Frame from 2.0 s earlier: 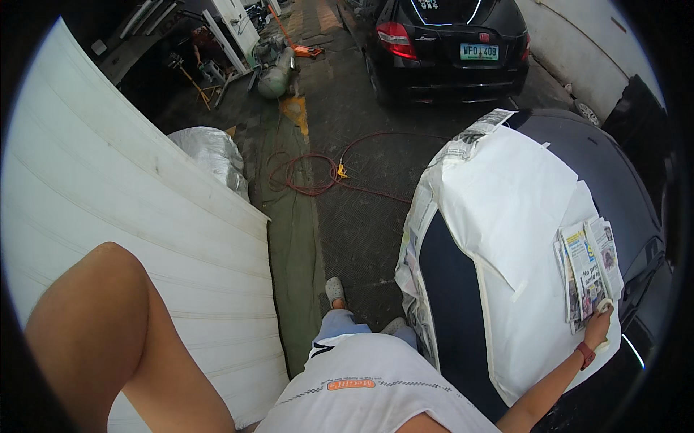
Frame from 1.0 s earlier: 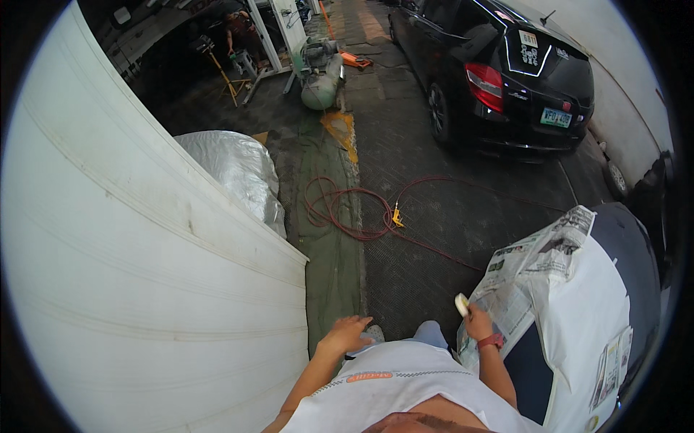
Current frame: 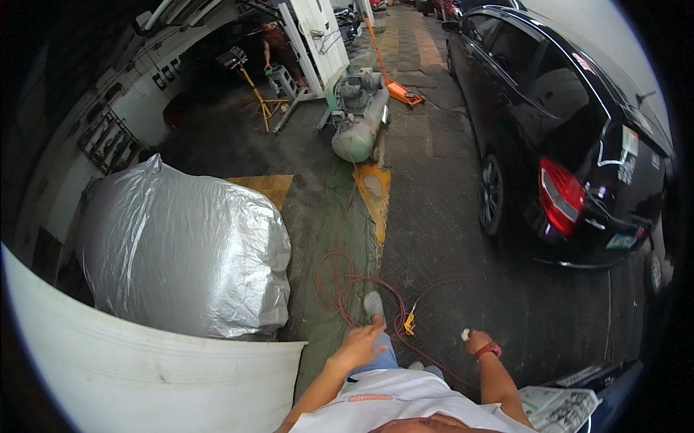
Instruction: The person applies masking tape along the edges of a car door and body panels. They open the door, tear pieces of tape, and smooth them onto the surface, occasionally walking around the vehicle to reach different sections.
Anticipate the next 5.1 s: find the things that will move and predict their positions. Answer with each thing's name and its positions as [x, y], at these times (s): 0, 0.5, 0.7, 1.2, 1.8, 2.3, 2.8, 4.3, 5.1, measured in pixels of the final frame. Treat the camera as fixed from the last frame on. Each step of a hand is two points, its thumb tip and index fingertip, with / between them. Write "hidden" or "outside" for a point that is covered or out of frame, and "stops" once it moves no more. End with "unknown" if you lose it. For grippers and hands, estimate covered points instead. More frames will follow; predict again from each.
roll of masking tape with yellow core: [466, 336] [472, 307] [474, 296] [476, 185] hidden hidden [440, 49] [395, 24] [373, 25]
left hand: [385, 347]/[384, 327] [374, 212]/[373, 198] [376, 182]/[376, 171] [407, 124]/[405, 122] [412, 82]/[412, 81] [421, 58]/[420, 58] [432, 45]/[428, 47] [390, 24]/[396, 27] [369, 26]/[374, 29]
right hand: [466, 345]/[470, 339] [474, 310]/[477, 309] [470, 301]/[475, 303] [478, 187]/[480, 188] [471, 155]/[475, 158] [471, 130]/[474, 134] [441, 49]/[440, 49] [398, 22]/[395, 23] [375, 22]/[373, 23]

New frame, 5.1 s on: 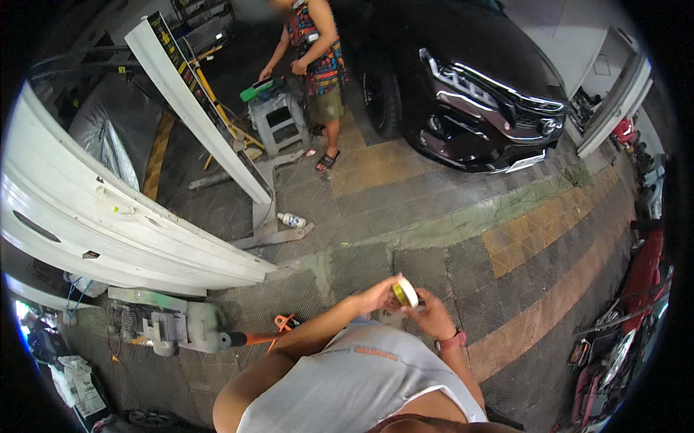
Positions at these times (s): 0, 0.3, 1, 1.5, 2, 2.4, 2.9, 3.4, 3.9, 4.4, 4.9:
roll of masking tape with yellow core: [404, 292] [383, 254] [380, 190] [365, 191] [356, 192] [359, 186] [360, 189] [359, 187] [359, 186] [364, 186] [363, 177]
left hand: [397, 275]/[411, 288] [368, 236]/[385, 248] [359, 187]/[372, 196] [344, 193]/[360, 194] [337, 195]/[357, 195] [338, 188]/[353, 190] [340, 190]/[353, 193] [340, 189]/[348, 195] [338, 189]/[349, 195] [344, 188]/[350, 196] [343, 182]/[351, 186]
right hand: [403, 310]/[408, 294] [387, 264]/[390, 256] [391, 192]/[384, 190] [381, 187]/[367, 184] [373, 186]/[357, 183] [375, 179]/[358, 178] [373, 181]/[359, 179] [373, 180]/[360, 178] [373, 179]/[360, 178] [375, 180]/[363, 180] [375, 174]/[363, 170]

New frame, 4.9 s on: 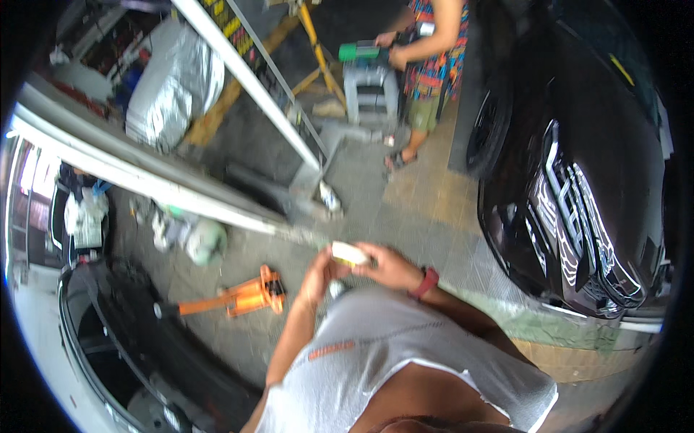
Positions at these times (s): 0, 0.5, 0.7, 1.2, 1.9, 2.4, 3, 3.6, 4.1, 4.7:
roll of masking tape with yellow core: [350, 254] [352, 242] [352, 244] [359, 248] [359, 265] [338, 297] [292, 359] [251, 376] [201, 360] [156, 351]
left hand: [324, 247]/[341, 247] [337, 243]/[332, 229] [346, 247]/[335, 230] [346, 250]/[344, 240] [348, 271]/[343, 262] [321, 308]/[319, 302] [284, 369]/[277, 359] [245, 383]/[245, 380] [198, 369]/[199, 368] [154, 359]/[156, 356]
right hand: [356, 266]/[355, 247] [359, 261]/[357, 243] [360, 263]/[356, 246] [365, 263]/[357, 253] [370, 277]/[365, 269] [343, 312]/[337, 299] [302, 364]/[294, 355] [258, 381]/[255, 373] [205, 365]/[203, 361] [161, 358]/[160, 352]

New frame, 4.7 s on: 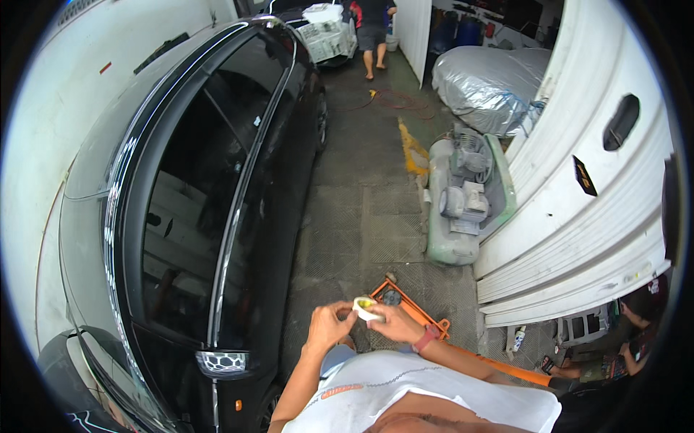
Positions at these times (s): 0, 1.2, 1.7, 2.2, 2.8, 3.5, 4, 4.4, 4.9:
roll of masking tape with yellow core: [368, 310] [338, 101] [358, 61] [375, 45] [381, 35] [376, 25] [384, 17] [384, 15] [391, 32]
left hand: [354, 315]/[351, 308] [329, 100]/[339, 110] [352, 58]/[362, 67] [370, 43]/[376, 52] [378, 35]/[381, 42] [371, 25]/[377, 30] [376, 24]/[376, 30] stops
right hand: [367, 327]/[364, 312] [344, 97]/[343, 95] [360, 59]/[360, 58] [378, 43]/[376, 41] [382, 31]/[381, 32] [378, 22]/[377, 23] [383, 16]/[384, 18] [385, 14]/[385, 16] [391, 31]/[392, 33]

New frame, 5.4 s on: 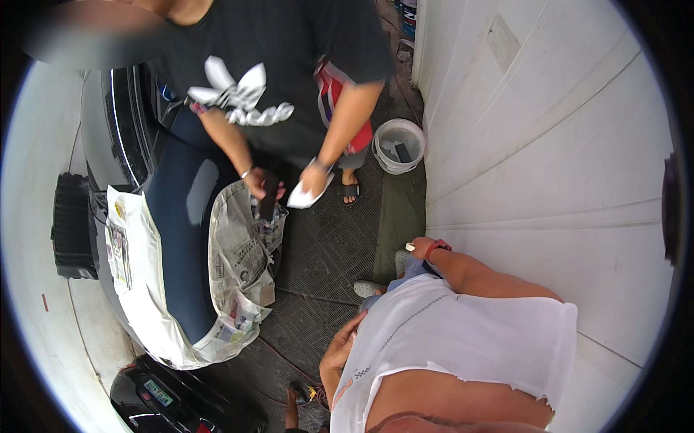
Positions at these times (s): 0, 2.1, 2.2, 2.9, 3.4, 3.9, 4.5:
roll of masking tape with yellow core: [411, 247] outside outside outside outside outside outside
left hand: [363, 328]/[356, 317] outside outside outside outside outside outside
right hand: [411, 254]/[413, 249] outside outside outside outside outside outside

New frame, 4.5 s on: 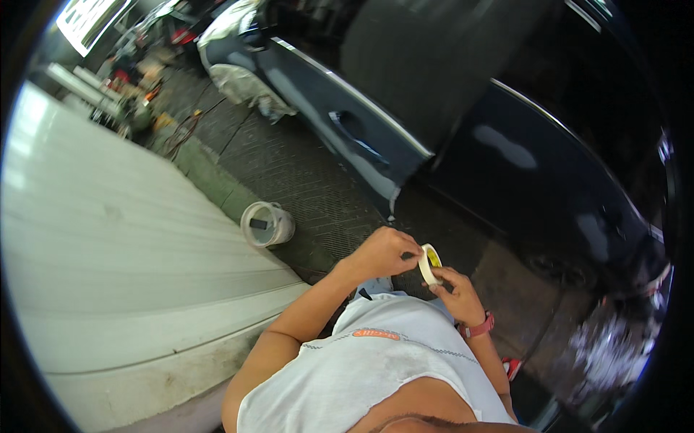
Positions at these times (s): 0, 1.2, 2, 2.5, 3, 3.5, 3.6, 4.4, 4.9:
roll of masking tape with yellow core: [430, 264] [476, 269] [481, 273] [487, 261] [486, 267] [440, 274] [434, 269] [422, 212] [413, 208]
short strip of masking tape: hidden hidden hidden hidden hidden hidden [416, 266] [403, 231] [402, 215]
left hand: [416, 259]/[419, 253] [460, 266]/[458, 261] [463, 274]/[462, 268] [471, 261]/[471, 255] [472, 270]/[467, 258] [420, 265]/[417, 268] [405, 259]/[403, 262] [412, 241]/[409, 238] [398, 222]/[394, 219]
right hand: [434, 289]/[430, 272] [485, 286]/[473, 273] [491, 290]/[479, 280] [496, 278]/[484, 268] [486, 248]/[475, 251] [447, 271]/[435, 263] [435, 271]/[427, 269] [415, 227]/[411, 216] [409, 212]/[410, 209]

